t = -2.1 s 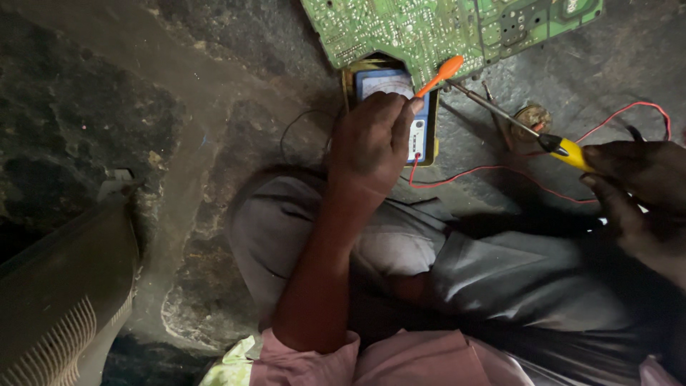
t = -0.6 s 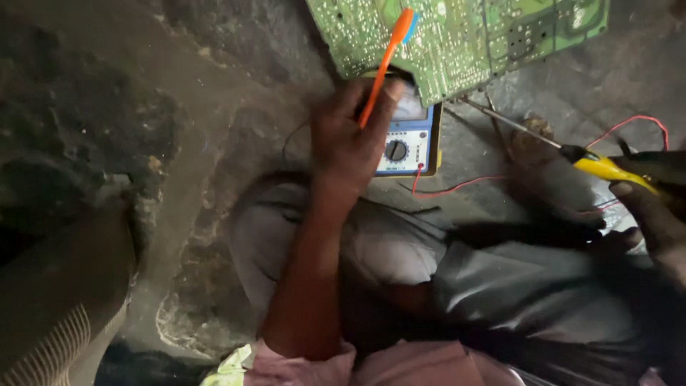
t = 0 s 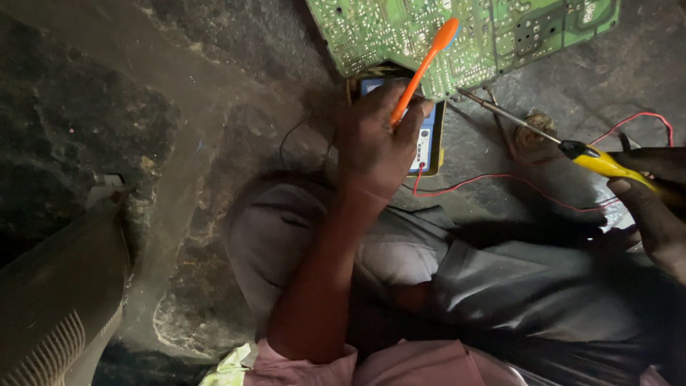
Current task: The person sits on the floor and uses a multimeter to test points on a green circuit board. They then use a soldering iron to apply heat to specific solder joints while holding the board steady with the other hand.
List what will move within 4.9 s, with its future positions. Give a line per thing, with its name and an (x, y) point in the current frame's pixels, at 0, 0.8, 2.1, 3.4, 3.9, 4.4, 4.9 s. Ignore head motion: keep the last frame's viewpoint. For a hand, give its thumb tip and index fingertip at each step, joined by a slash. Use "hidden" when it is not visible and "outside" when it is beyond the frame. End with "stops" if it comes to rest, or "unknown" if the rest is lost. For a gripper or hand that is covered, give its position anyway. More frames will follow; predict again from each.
orange toothbrush: (422, 69) (424, 67) (425, 67) (422, 60) (423, 64) (436, 86) (438, 96)
left hand: (427, 104)/(417, 101) (428, 105)/(412, 100) (430, 106)/(413, 98) (428, 103)/(412, 98) (431, 103)/(409, 100) (419, 109)/(400, 123) (423, 117)/(408, 126)
right hand: (613, 182)/(606, 169) (617, 172)/(615, 158) (612, 171)/(611, 153) (603, 175)/(603, 155) (575, 233)/(596, 166) (587, 231)/(603, 169) (599, 180)/(609, 146)

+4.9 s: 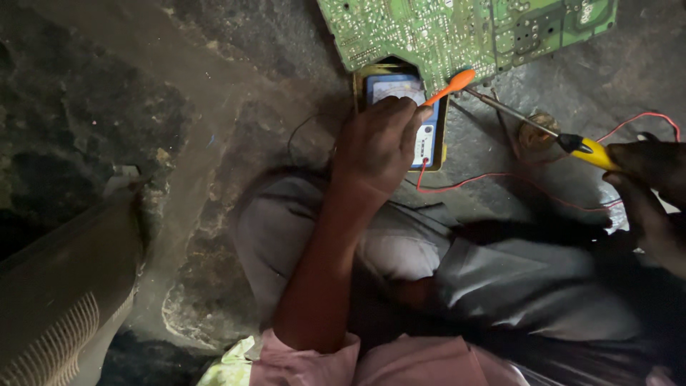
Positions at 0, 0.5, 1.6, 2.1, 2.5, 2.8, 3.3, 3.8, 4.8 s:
orange toothbrush: (441, 93) (441, 123) (424, 59) (422, 59) (423, 58) stops
yellow-handled soldering iron: (570, 143) (632, 132) (583, 149) (582, 150) (583, 151) (583, 150) (584, 146) (580, 145) (568, 153)
left hand: (426, 114)/(411, 122) (428, 125)/(413, 127) (435, 97)/(410, 96) (432, 97)/(410, 97) (433, 96)/(415, 94) (435, 95)/(415, 93) (432, 96)/(414, 92) (433, 96)/(415, 92) (434, 93)/(410, 98)
right hand: (603, 181)/(613, 147) (627, 160)/(619, 150) (616, 168)/(599, 181) (613, 171)/(608, 169) (610, 168)/(599, 184) (613, 168)/(596, 172) (619, 167)/(620, 166) (614, 168)/(603, 173) (604, 191)/(605, 180)

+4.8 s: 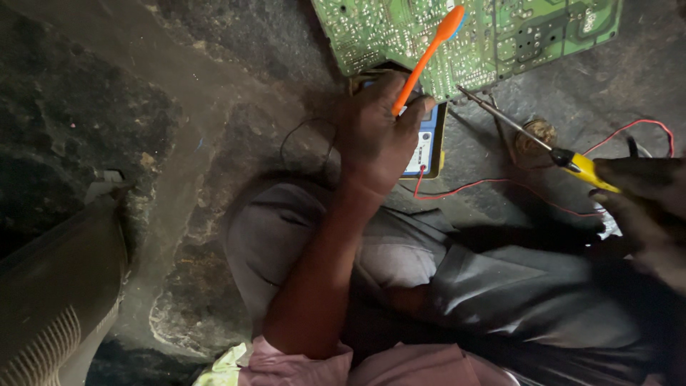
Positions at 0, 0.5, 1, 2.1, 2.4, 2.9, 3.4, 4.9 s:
orange toothbrush: (426, 59) (425, 58) (428, 63) (436, 90) (440, 96) (448, 134) (397, 58) (428, 62)
yellow-handled soldering iron: (563, 158) (565, 153) (563, 152) (558, 150) (558, 150) (639, 131) (593, 157) (561, 176)
left hand: (432, 99)/(408, 103) (433, 98)/(405, 102) (434, 99)/(410, 95) (419, 114)/(409, 122) (423, 119)/(413, 123) (417, 140)/(414, 143) (426, 85)/(409, 97) (435, 96)/(414, 100)
right hand: (598, 197)/(598, 185) (589, 187)/(589, 171) (598, 181)/(600, 164) (591, 179)/(594, 165) (597, 183)/(598, 165) (652, 166)/(645, 157) (623, 200)/(633, 187) (595, 212)/(601, 198)

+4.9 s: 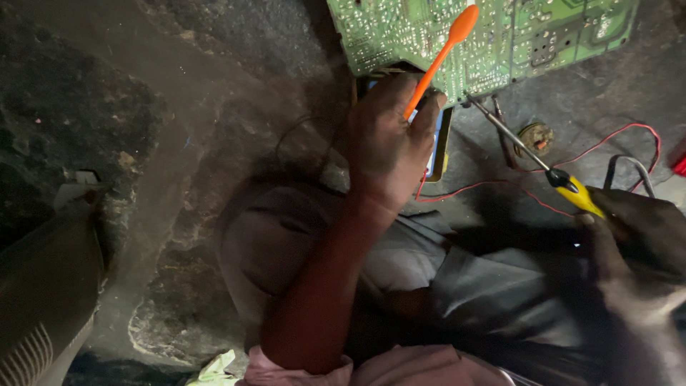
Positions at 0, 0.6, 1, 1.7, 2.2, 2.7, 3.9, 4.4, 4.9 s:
orange toothbrush: (437, 62) (438, 62) (441, 63) (441, 59) (442, 57) (441, 57) (438, 69) (447, 91) (445, 97)
yellow-handled soldering iron: (558, 179) (561, 175) (568, 168) (585, 144) (591, 134) (587, 138) (581, 137) stops
left hand: (443, 98)/(421, 102) (442, 97)/(418, 102) (442, 97)/(423, 103) (439, 97)/(424, 103) (440, 94)/(421, 101) (439, 94)/(421, 101) (427, 104)/(412, 109) (428, 115)/(413, 126) (426, 123)/(413, 132)
right hand: (591, 215)/(598, 202) (592, 212)/(599, 202) (601, 197)/(584, 191) (610, 167)/(615, 148) (613, 160)/(617, 137) (636, 167)/(639, 143) (643, 156)/(634, 143) (626, 161)/(623, 151) (626, 161)/(626, 149)

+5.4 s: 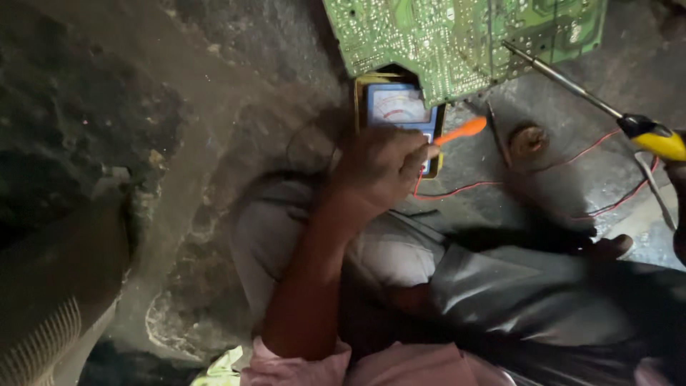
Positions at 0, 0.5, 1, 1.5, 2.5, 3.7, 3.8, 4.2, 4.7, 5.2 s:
orange toothbrush: (450, 135) (403, 66) (424, 66) (425, 67) (424, 64) stops
yellow-handled soldering iron: (636, 127) (598, 143) (584, 154) (579, 157) (569, 170) (524, 191) (518, 193) (507, 198) (497, 198) (494, 198)
left hand: (421, 138)/(411, 142) (418, 96)/(403, 103) (430, 103)/(412, 93) (428, 103)/(410, 95) (429, 103)/(407, 100) (431, 104)/(411, 94) (431, 104)/(410, 95) (430, 104)/(409, 94) (430, 100)/(405, 101) (429, 100)/(407, 99)
right hand: (622, 170)/(610, 161) (629, 170)/(605, 162) (621, 177)/(612, 162) (608, 180)/(602, 177) (615, 219)/(617, 189) (534, 234)/(543, 218) (530, 243)/(539, 217) (521, 262)/(523, 227) (511, 262)/(506, 226) (504, 267)/(501, 227)

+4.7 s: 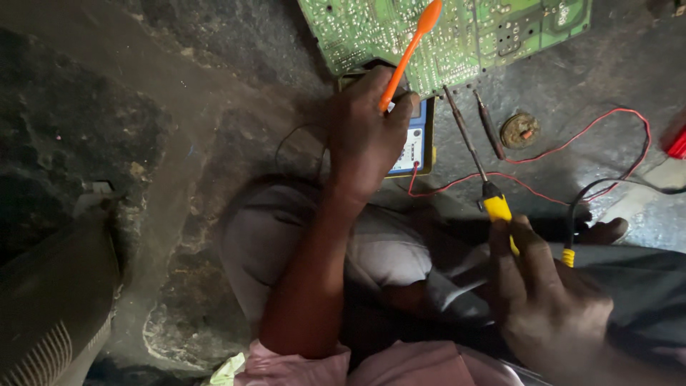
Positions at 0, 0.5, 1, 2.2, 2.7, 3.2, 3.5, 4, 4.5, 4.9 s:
yellow-handled soldering iron: (491, 192) (488, 191) (491, 191) (490, 192) (486, 192) (483, 192) (483, 193) (497, 192) (668, 139) outside
green circuit board: (444, 27) (443, 27) (444, 27) (444, 28) (444, 27) (442, 26) (442, 27) (443, 26) (432, 27) (426, 31)
right hand: (509, 257)/(502, 220) (502, 261)/(496, 221) (508, 262)/(503, 223) (507, 261)/(502, 222) (500, 263)/(495, 223) (492, 265)/(487, 224) (493, 266)/(489, 225) (507, 262)/(508, 225) outside outside

